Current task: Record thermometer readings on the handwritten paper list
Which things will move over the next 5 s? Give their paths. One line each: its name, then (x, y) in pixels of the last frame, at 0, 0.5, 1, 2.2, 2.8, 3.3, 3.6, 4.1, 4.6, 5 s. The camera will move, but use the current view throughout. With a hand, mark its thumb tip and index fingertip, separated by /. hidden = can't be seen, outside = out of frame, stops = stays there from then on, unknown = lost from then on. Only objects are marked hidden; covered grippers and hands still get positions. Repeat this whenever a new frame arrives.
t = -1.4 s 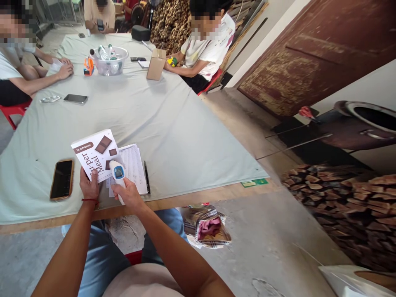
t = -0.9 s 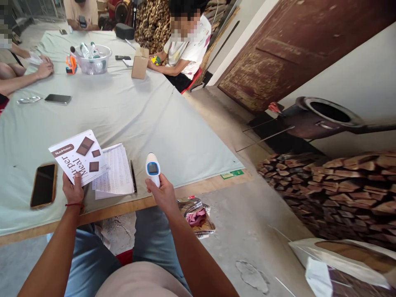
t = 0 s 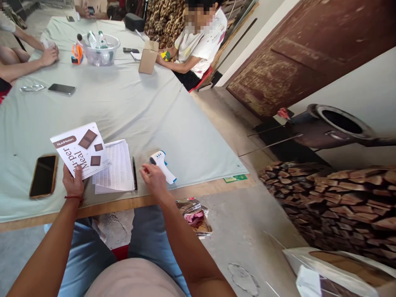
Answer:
black pen: (135, 173) (144, 171) (145, 188) (145, 186) stops
right hand: (143, 170)/(142, 166) (144, 172)/(139, 163) (136, 180)/(133, 177) (133, 184)/(133, 186) (133, 184)/(134, 186) stops

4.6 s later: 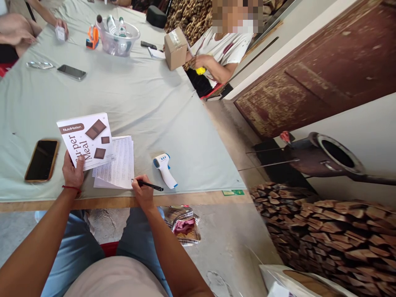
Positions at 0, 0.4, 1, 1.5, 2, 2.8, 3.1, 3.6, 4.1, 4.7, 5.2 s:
white and blue infrared thermometer: (164, 169) (164, 169) (164, 169) (159, 165) (104, 163) (103, 164) (103, 164) (158, 159) (177, 168) (170, 169) (170, 169)
black pen: (148, 184) (149, 185) (139, 172) (136, 172) (136, 172) (136, 172) (136, 172) (136, 172) (136, 172) (136, 172) (146, 171)
right hand: (136, 181)/(135, 183) (137, 180)/(136, 183) (147, 171)/(139, 157) (157, 172)/(159, 166) (101, 174)/(103, 180) (99, 173)/(101, 178) (98, 173)/(101, 178) (149, 168)/(149, 174) (168, 173)/(167, 175) (152, 169)/(155, 163) (146, 171)/(142, 161)

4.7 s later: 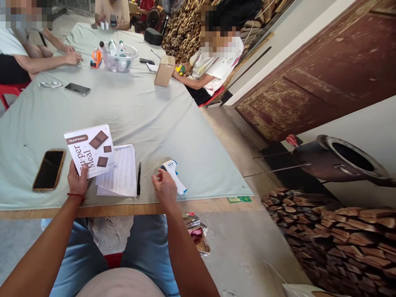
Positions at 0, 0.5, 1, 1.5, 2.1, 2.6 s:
black pen: (139, 179) (148, 179) (144, 196) (143, 194) stops
right hand: (154, 176)/(157, 171) (149, 178)/(144, 169) (140, 187)/(135, 181) (131, 190)/(131, 192) stops

